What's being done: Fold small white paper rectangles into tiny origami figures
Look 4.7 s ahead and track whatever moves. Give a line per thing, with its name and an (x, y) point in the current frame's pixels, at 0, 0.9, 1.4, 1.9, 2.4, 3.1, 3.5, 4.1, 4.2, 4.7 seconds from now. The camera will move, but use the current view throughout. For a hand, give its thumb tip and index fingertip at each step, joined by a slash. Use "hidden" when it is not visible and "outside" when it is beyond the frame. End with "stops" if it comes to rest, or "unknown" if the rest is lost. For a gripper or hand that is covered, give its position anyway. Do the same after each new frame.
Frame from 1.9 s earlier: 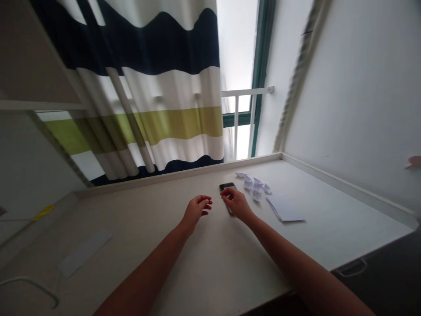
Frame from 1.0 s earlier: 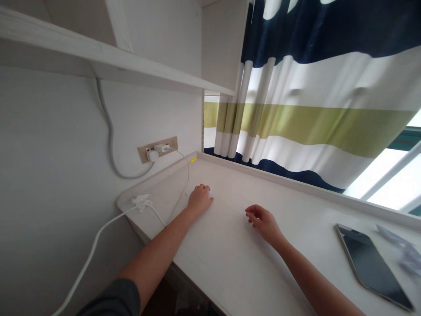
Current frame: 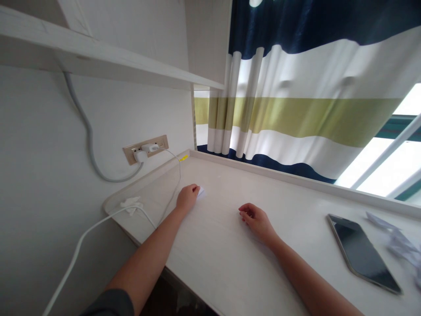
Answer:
small white paper rectangle: (201, 192) (197, 190) (224, 183) (314, 212) (313, 226) (313, 232) (310, 227) (310, 228) (311, 229) (313, 232)
left hand: (199, 188)/(199, 193) (193, 184)/(193, 187) (208, 170)/(209, 173) (285, 201)/(278, 201) (283, 213)/(281, 208) (285, 219)/(285, 215) (286, 220)/(278, 205) (285, 219)/(283, 215) (286, 221)/(284, 217) (288, 222)/(286, 220)
right hand: (241, 213)/(239, 212) (242, 213)/(239, 212) (249, 203)/(248, 201) (297, 211)/(296, 213) (303, 221)/(302, 218) (298, 223)/(294, 219) (296, 223)/(295, 217) (289, 228)/(290, 222) (291, 224)/(291, 221) (295, 224)/(291, 223)

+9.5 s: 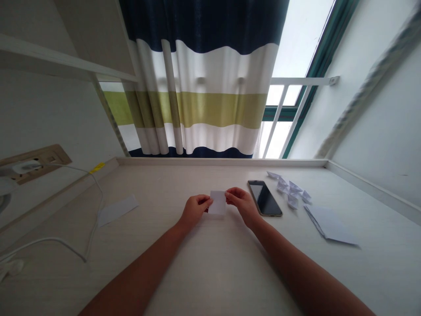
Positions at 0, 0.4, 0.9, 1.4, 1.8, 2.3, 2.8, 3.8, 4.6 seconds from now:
left hand: (215, 200)/(215, 203) (213, 199)/(213, 201) (213, 196)/(213, 195) (210, 198)/(215, 196) (215, 202)/(214, 194) (217, 201)/(210, 200) (215, 199)/(213, 200) (215, 198)/(212, 205) (218, 200)/(217, 204)
right hand: (225, 193)/(226, 195) (224, 194)/(225, 193) (222, 198)/(223, 194) (224, 197)/(222, 195) (221, 198)/(221, 192) (217, 202)/(219, 193) (218, 199)/(216, 198) (219, 198)/(220, 201) (223, 194)/(224, 198)

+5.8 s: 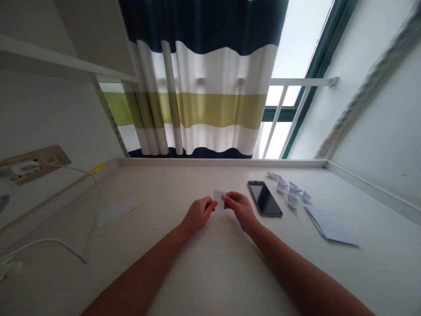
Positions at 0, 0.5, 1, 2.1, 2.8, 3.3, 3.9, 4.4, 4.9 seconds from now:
small white paper rectangle: (219, 200) (218, 202) (217, 204) (216, 203) (214, 205) (213, 210) (212, 211) (209, 210) (208, 210)
left hand: (217, 202)/(213, 212) (216, 201)/(215, 205) (217, 199)/(216, 199) (216, 199)/(219, 192) (215, 202)/(211, 195) (211, 198)/(208, 207) (211, 198)/(209, 206) (211, 196)/(209, 204) (210, 195)/(211, 203)
right hand: (221, 196)/(223, 200) (219, 198)/(222, 201) (220, 199)/(218, 194) (220, 198)/(220, 194) (218, 200)/(219, 200) (218, 201)/(220, 202) (219, 204)/(216, 204) (216, 208)/(209, 208) (215, 209)/(209, 208)

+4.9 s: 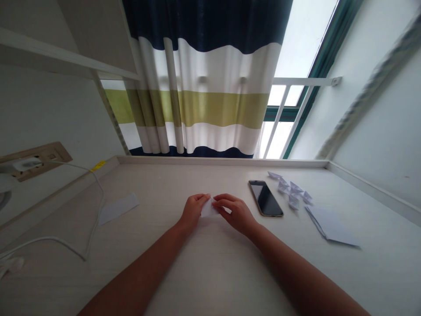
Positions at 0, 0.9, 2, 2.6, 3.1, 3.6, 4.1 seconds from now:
small white paper rectangle: (209, 209) (213, 203) (216, 207) (214, 205) (213, 202) (214, 203) (220, 208)
left hand: (211, 194)/(212, 202) (218, 207)/(216, 193) (221, 208)/(220, 209) (219, 204)/(218, 204) (217, 201)/(216, 202) (220, 203)/(219, 202) (218, 199)/(220, 196)
right hand: (216, 208)/(210, 207) (218, 201)/(218, 201) (220, 199)/(222, 202) (219, 201)/(220, 204) (219, 201)/(218, 204) (220, 199)/(219, 200) (220, 199)/(222, 202)

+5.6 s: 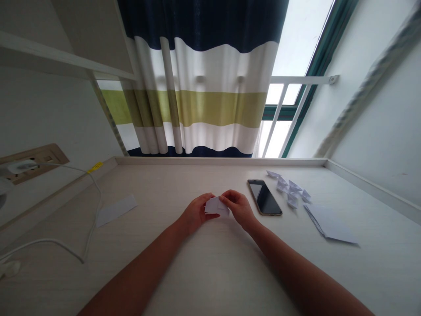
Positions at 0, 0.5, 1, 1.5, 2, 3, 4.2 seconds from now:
left hand: (212, 195)/(214, 198) (221, 206)/(218, 204) (218, 201)/(218, 204) (220, 204)/(218, 206) (217, 199)/(214, 204) (217, 198)/(214, 202) (222, 204)/(218, 207)

